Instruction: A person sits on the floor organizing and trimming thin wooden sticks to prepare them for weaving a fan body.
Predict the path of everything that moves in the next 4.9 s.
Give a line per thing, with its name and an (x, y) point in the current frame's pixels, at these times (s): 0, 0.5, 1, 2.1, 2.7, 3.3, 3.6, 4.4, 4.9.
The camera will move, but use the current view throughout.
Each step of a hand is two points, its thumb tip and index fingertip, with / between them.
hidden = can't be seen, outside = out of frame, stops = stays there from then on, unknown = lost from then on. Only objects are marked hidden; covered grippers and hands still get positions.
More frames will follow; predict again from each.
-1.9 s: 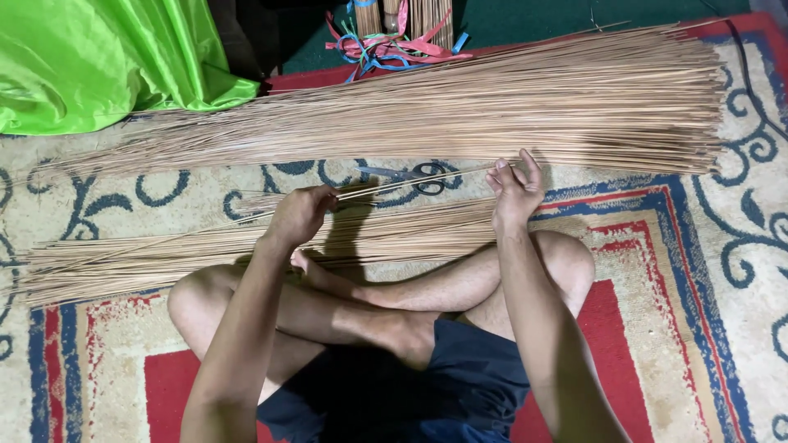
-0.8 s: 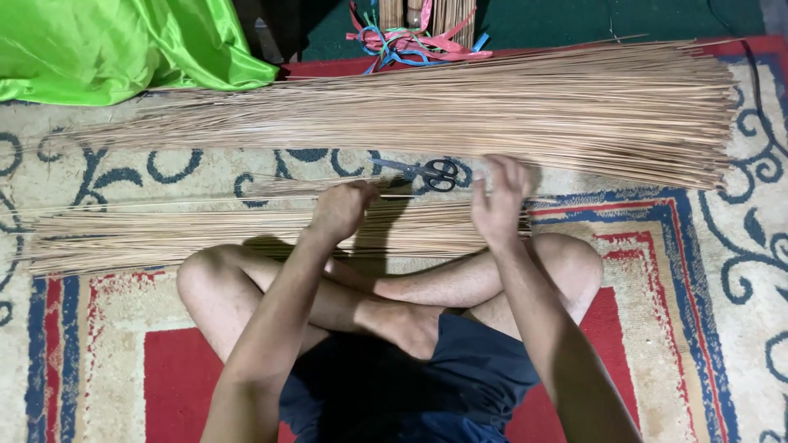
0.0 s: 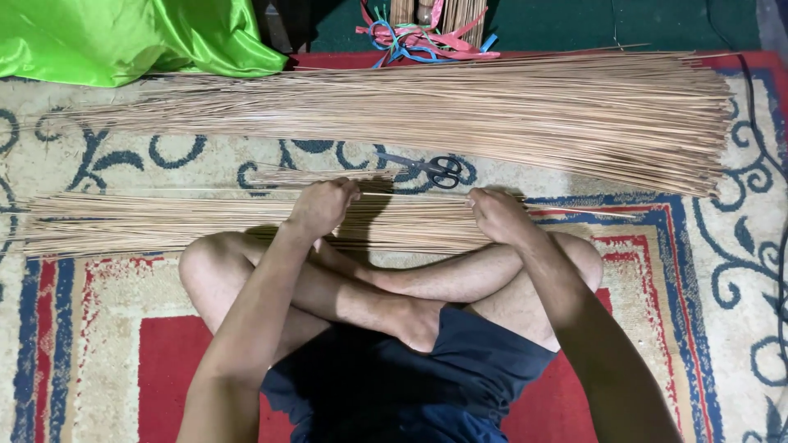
black-handled scissors: (426, 166) (426, 166) (426, 166) (426, 166) (426, 166) (430, 172) (434, 167) (394, 161) (364, 156)
pair of thin wooden sticks: (400, 193) (434, 206) (478, 213) (528, 235) (525, 239) (495, 241) (490, 238) (474, 229) (465, 227)
left hand: (347, 200)/(351, 195) (386, 207)/(394, 207) (371, 207)/(379, 208) (370, 218)/(377, 214) (359, 193)/(361, 176) (361, 191)/(369, 182) (363, 191)/(372, 181) (367, 189)/(376, 178) (375, 189)/(383, 179)
right hand: (475, 209)/(474, 207) (435, 212)/(432, 210) (445, 216)/(445, 215) (402, 219)/(394, 223) (398, 211)/(396, 221) (450, 184)/(452, 170) (452, 179)/(455, 170) (414, 167)/(428, 162) (390, 157)/(399, 152)

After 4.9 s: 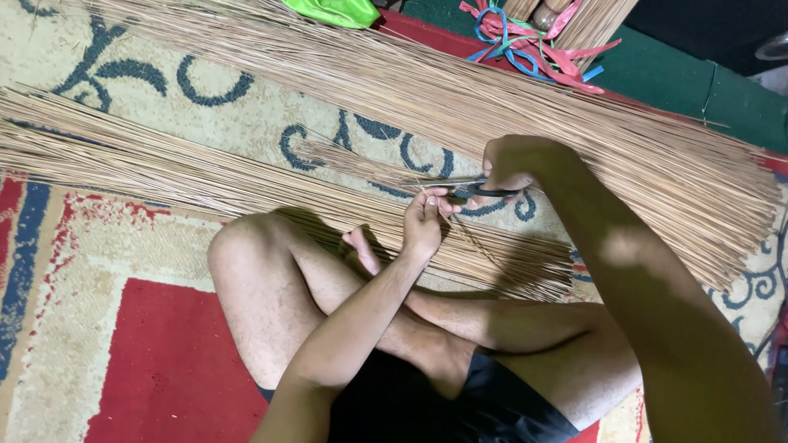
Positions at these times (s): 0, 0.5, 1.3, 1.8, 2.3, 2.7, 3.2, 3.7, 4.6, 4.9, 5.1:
black-handled scissors: (462, 185) (455, 182) (446, 184) (450, 163) (487, 181) stops
pair of thin wooden sticks: (517, 281) (513, 280) (512, 277) (521, 286) (542, 301) (571, 302) (605, 309) (563, 268) (475, 230) (454, 227) (413, 205)
left hand: (428, 198)/(442, 191) (432, 200)/(445, 191) (423, 203)/(434, 196) (418, 204)/(429, 200) (420, 208)/(432, 203) (399, 186)/(410, 180) (402, 185)/(358, 158) (394, 222)/(402, 212) (370, 209)/(378, 199) (427, 235)/(433, 223) (437, 227)/(437, 220)
right hand: (492, 200)/(505, 198) (498, 192)/(500, 192) (474, 202)/(484, 192) (466, 187)/(478, 179) (505, 208)/(511, 205) (492, 241)/(482, 246) (500, 252)/(491, 251) (513, 266)/(502, 257) (518, 250)/(509, 246) (477, 238)/(473, 233) (475, 233)/(470, 228)

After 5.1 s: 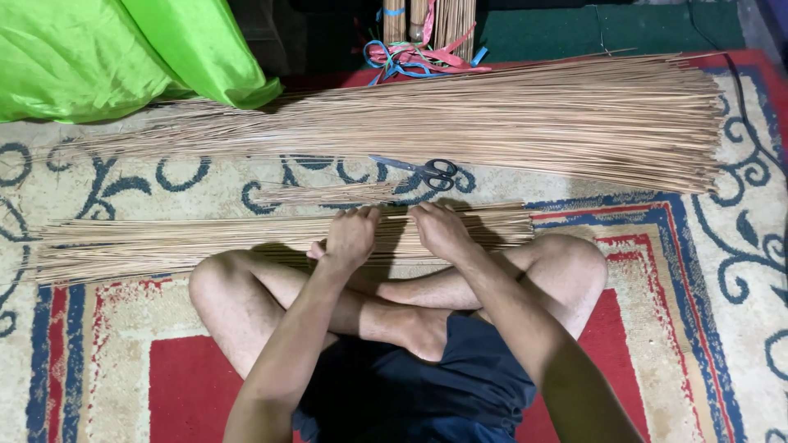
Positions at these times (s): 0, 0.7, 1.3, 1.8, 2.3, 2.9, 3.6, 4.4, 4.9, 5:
pair of thin wooden sticks: (351, 215) (310, 221) hidden hidden hidden hidden hidden hidden hidden hidden
long thin wooden sticks: hidden hidden hidden hidden hidden (376, 156) (396, 191) (368, 212) (299, 210) (297, 206)
left hand: (371, 223)/(372, 218) (358, 226)/(366, 225) (354, 228)/(364, 221) (335, 211)/(342, 175) (334, 170)/(337, 165) (334, 159)/(333, 157) (357, 200)/(356, 200) (368, 219)/(370, 216) (331, 211)/(334, 207) (332, 208)/(331, 205)
right hand: (417, 220)/(415, 219) (447, 223)/(448, 218) (447, 222)/(448, 214) (410, 203)/(412, 195) (414, 182)/(413, 169) (414, 181)/(415, 168) (415, 198)/(416, 196) (429, 213)/(430, 209) (458, 213)/(456, 205) (460, 211)/(460, 205)

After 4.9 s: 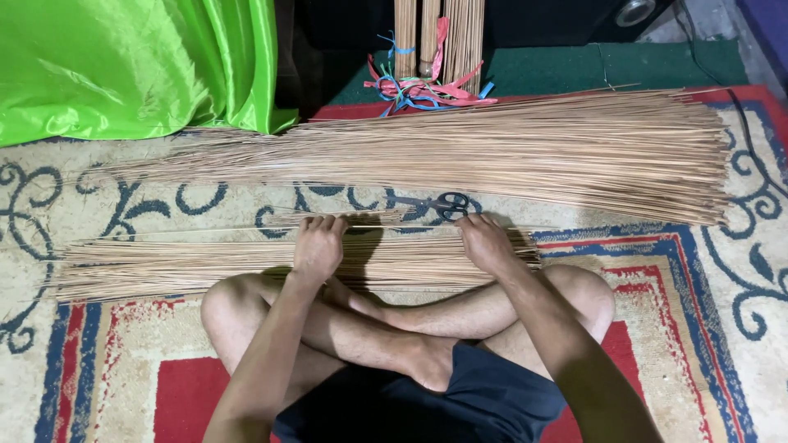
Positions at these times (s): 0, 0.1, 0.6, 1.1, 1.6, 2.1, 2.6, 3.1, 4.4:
long thin wooden sticks: (308, 229) (306, 225) (314, 232) (327, 238) (330, 233) (333, 220) (339, 208) (346, 223) (354, 232)
left hand: (338, 230)/(341, 226) (339, 227)/(338, 224) (374, 232)/(380, 228) (403, 239)/(410, 234) (403, 240)/(410, 234) (394, 223)/(398, 219) (391, 209)/(398, 209) (395, 218)/(399, 219) (405, 238)/(412, 238)
right hand: (462, 232)/(461, 225) (464, 230)/(464, 225) (476, 226)/(469, 223) (517, 242)/(509, 236) (511, 238)/(504, 234) (518, 233)/(511, 227) (510, 193)/(511, 193) (511, 197)/(546, 184) (437, 241)/(433, 235)

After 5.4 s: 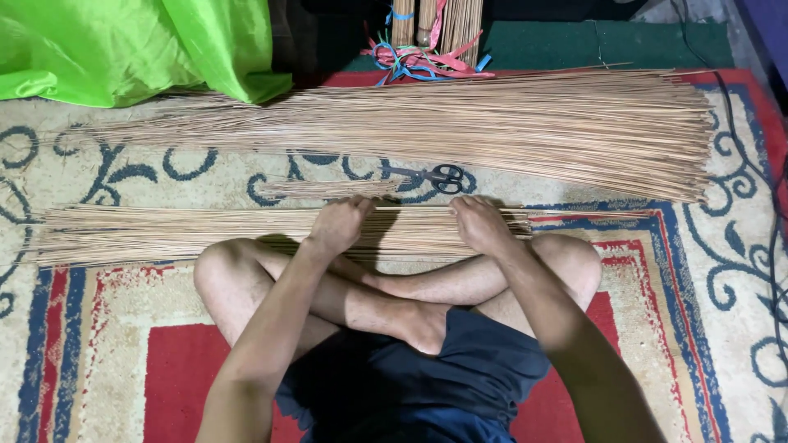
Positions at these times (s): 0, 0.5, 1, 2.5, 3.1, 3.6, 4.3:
black-handled scissors: (428, 175) (428, 175) (428, 175) (428, 175) (431, 181) (415, 173) (381, 171)
long thin wooden sticks: (400, 208) (413, 210) (476, 206) (489, 239) (468, 243) (445, 236) (426, 233)
left hand: (358, 215)/(363, 213) (390, 224)/(398, 220) (346, 209)/(348, 208) (352, 209)/(358, 199) (364, 203)/(364, 190) (357, 203)/(347, 197) (366, 202)/(357, 192)
right hand: (459, 216)/(457, 214) (421, 221)/(420, 220) (497, 220)/(496, 215) (445, 187)/(446, 180) (447, 203)/(453, 188) (420, 175)/(432, 171) (386, 178)/(404, 168)

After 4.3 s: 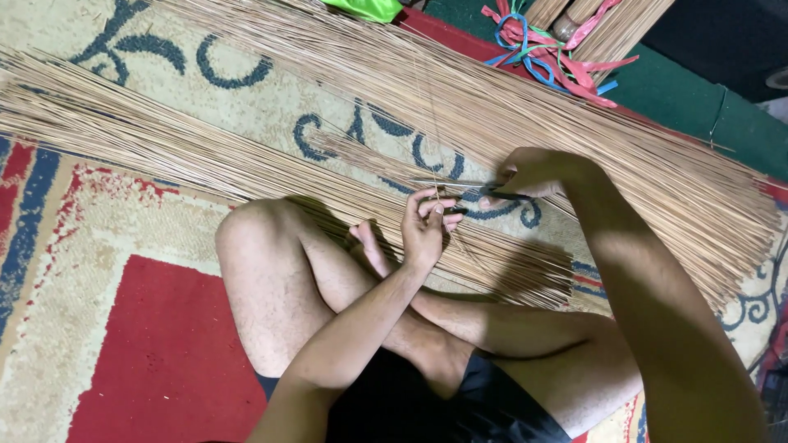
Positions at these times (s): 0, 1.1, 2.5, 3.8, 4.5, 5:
black-handled scissors: (478, 187) (478, 192) (498, 183) (528, 216) stops
long thin wooden sticks: (492, 281) (496, 286) (512, 292) (593, 322) (524, 269) (468, 232)
left hand: (437, 206)/(432, 189) (440, 211)/(435, 195) (424, 209)/(423, 199) (453, 253)/(471, 245) (473, 262)/(474, 257) (409, 217)/(404, 209)
right hand: (487, 207)/(507, 200) (491, 210)/(512, 203) (513, 207)/(515, 201) (501, 272)/(491, 268) (490, 264)/(486, 259) (521, 260)/(518, 254)

